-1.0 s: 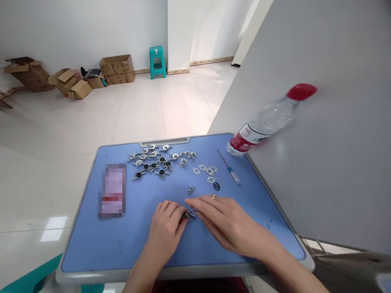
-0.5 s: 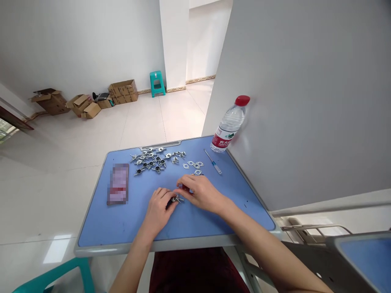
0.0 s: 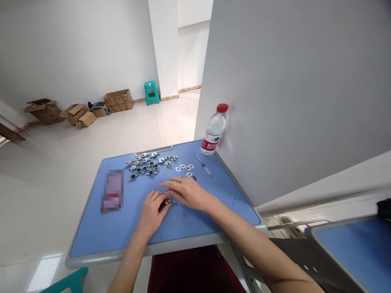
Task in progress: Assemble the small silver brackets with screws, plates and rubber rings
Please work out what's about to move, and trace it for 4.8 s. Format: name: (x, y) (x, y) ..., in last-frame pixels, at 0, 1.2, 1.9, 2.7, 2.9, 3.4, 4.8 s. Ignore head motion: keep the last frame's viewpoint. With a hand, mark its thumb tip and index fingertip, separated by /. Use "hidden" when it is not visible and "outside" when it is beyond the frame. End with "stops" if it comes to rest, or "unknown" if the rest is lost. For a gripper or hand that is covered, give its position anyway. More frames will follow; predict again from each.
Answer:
small silver bracket with black center: (168, 202) (168, 201) (167, 201) (167, 202) (167, 202) (167, 202) (161, 206)
right hand: (168, 189)/(161, 186) (169, 190)/(163, 189) (167, 190)/(163, 189) (192, 156)/(187, 158) (187, 164)/(182, 166) (178, 179)/(174, 181) (168, 200)/(169, 208)

